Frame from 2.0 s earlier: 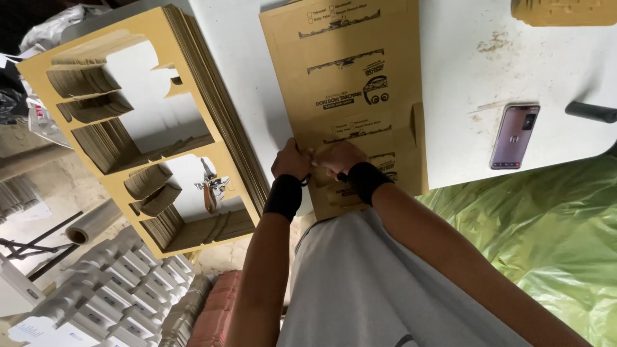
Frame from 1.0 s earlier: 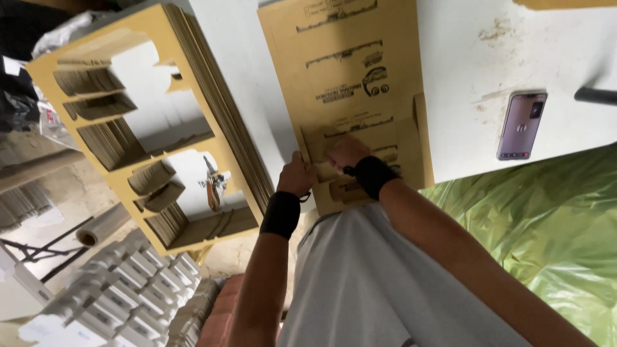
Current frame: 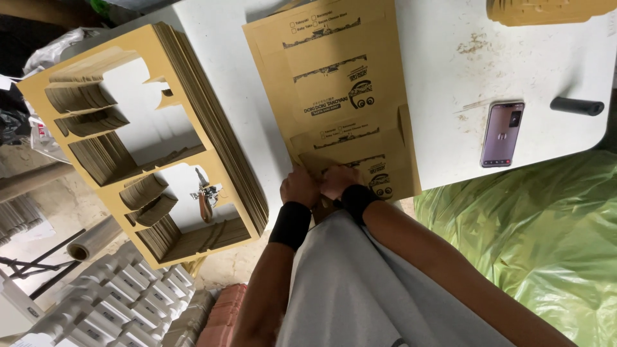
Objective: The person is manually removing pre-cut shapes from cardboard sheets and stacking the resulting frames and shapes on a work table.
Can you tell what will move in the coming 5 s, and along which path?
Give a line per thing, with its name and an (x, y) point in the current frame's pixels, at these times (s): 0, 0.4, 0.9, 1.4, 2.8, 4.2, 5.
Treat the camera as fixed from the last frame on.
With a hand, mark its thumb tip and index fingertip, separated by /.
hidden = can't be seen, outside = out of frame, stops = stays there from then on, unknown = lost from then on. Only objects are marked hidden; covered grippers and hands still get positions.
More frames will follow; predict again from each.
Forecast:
printed cardboard box cutouts: (352, 162) (354, 160) (353, 163) (351, 161) (351, 162) (361, 175) (358, 167)
left hand: (317, 179)/(306, 180) (310, 181)/(299, 179) (325, 178)/(311, 178) (322, 166)/(309, 168) (326, 204)/(301, 187) (408, 139)/(367, 98) (367, 181)/(386, 137)
right hand: (319, 187)/(330, 193) (320, 188)/(330, 195) (324, 176)/(327, 186) (324, 180)/(329, 190) (343, 162)/(346, 170) (405, 167)/(410, 176) (415, 183)/(404, 184)

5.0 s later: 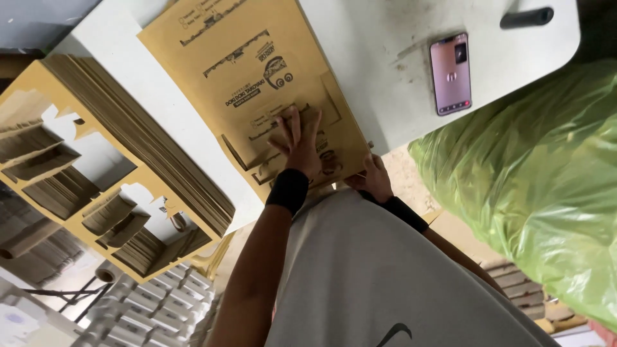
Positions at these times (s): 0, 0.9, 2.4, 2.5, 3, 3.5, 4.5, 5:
printed die-cut cardboard sheets: (265, 101) (259, 102) (278, 95) (276, 98) (274, 92) (281, 97) (274, 96) (269, 94)
printed cardboard box cutouts: (297, 149) (292, 138) (303, 138) (301, 141) (299, 136) (301, 137) (299, 141) (296, 139)
left hand: (313, 161)/(317, 112) (330, 149)/(319, 97) (345, 152)/(331, 95) (344, 147)/(329, 95) (342, 148)/(328, 93) (345, 155)/(330, 95) (346, 150)/(327, 95) (341, 132)/(307, 85)
right hand: (370, 152)/(366, 154) (341, 181)/(337, 154) (367, 125)/(346, 136) (364, 120)/(342, 140) (361, 109)/(335, 132) (356, 134)/(344, 140) (350, 113)/(367, 138) (335, 114)/(350, 130)

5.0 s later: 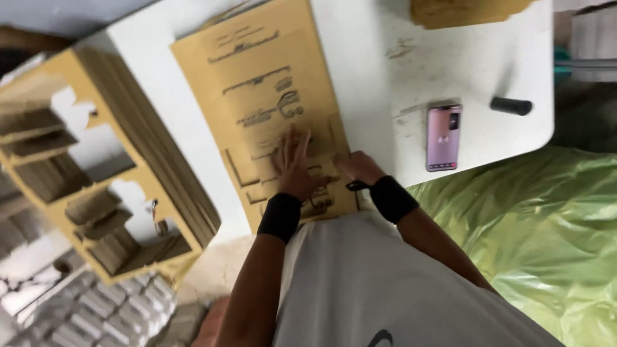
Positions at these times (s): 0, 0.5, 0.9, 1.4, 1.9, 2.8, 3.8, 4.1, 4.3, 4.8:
left hand: (332, 177)/(309, 129) (340, 170)/(307, 122) (333, 164)/(309, 123) (330, 166)/(310, 123) (331, 169)/(308, 125) (308, 151)/(276, 117) (322, 133)/(276, 99) (300, 139)/(235, 127) (299, 141)/(237, 128) (300, 136)/(236, 128)
right hand: (329, 160)/(341, 176) (324, 165)/(343, 171) (329, 159)/(343, 173) (325, 159)/(336, 174) (336, 142)/(336, 165) (325, 117)/(341, 119) (314, 106)/(335, 125) (317, 110)/(334, 127) (322, 102)/(327, 122) (313, 108)/(328, 130)

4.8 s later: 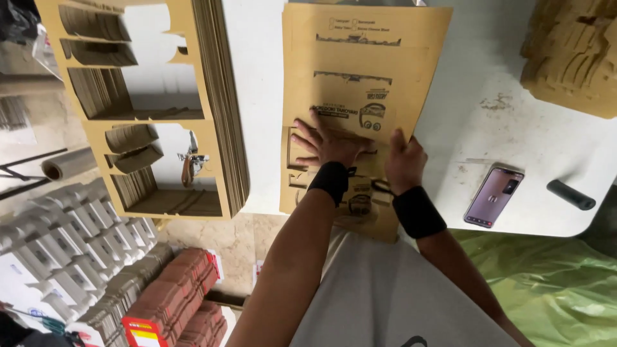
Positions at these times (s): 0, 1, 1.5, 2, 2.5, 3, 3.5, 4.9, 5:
printed die-cut cardboard sheets: (349, 123) (349, 125) (346, 121) (343, 125) (339, 134) (336, 156) (342, 172) (334, 145) (334, 145)
printed cardboard box cutouts: (339, 179) (341, 179) (339, 182) (339, 181) (334, 181) (334, 186) (331, 192) outside outside
left hand: (370, 145)/(309, 112) (361, 146)/(307, 113) (365, 150)/(306, 114) (348, 235)/(346, 196) (345, 228)/(341, 222) (355, 215)/(345, 209) (347, 243)/(337, 236) (331, 228)/(327, 227) (323, 226)/(324, 227)
right hand: (397, 125)/(396, 149) (399, 125)/(400, 142) (387, 167)/(402, 163) (382, 187)/(392, 178) (397, 216)/(402, 211) (356, 214)/(381, 210) (348, 212)/(370, 216) outside outside

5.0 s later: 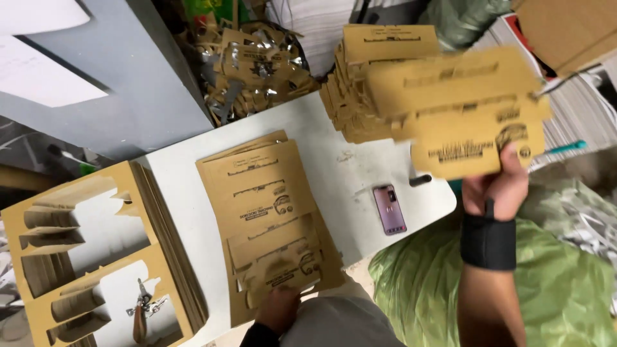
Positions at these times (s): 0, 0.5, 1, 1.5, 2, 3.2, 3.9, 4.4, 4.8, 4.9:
printed die-cut cardboard sheets: (268, 227) (266, 228) (280, 223) (325, 220) outside (269, 219) stops
printed cardboard box cutouts: (458, 112) (395, 67) (391, 69) (391, 69) (391, 69) (391, 69) (391, 69) (391, 69) hidden hidden
left hand: (293, 301)/(294, 302) (291, 303)/(293, 305) (295, 291)/(298, 291) (324, 264)/(332, 213) outside (256, 196)/(242, 186) (247, 289)/(233, 285) (264, 318)/(232, 300) (255, 327)/(235, 303) (256, 325)/(240, 307)
right hand: (506, 147)/(502, 115) (426, 83)/(428, 95) (418, 198)/(415, 212) (354, 304)/(356, 303) (374, 299)/(386, 277) (309, 235)/(317, 230) (313, 232)/(325, 228) (330, 272)/(336, 253) (326, 296)/(334, 259) (330, 288)/(337, 259)

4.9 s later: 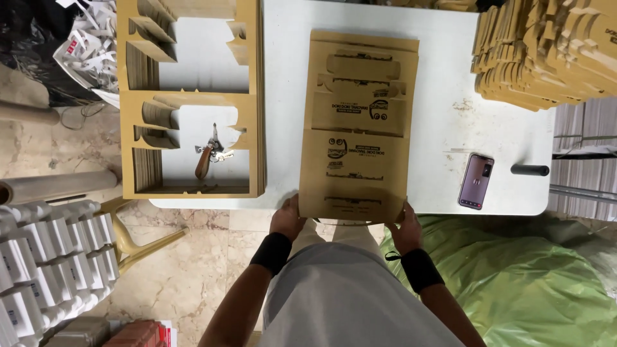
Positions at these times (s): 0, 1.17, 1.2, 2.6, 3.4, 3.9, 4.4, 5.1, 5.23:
printed die-cut cardboard sheets: (358, 131) (359, 132) (360, 132) (359, 133) (356, 139) (356, 140) (354, 143) (360, 134) (359, 130)
left hand: (305, 217)/(297, 195) (303, 201)/(295, 188) (302, 202)/(295, 187) (311, 198)/(302, 197) (315, 195)/(302, 190) (306, 198)/(296, 196) (307, 196)/(300, 197) (315, 189)/(305, 201) (306, 187)/(306, 198)
right hand: (384, 220)/(404, 199) (399, 215)/(403, 206) (400, 213)/(404, 206) (309, 202)/(317, 208) (311, 214)/(319, 212) (309, 213)/(318, 215) (314, 218)/(323, 220) (327, 212)/(330, 213) (312, 206)/(319, 208)

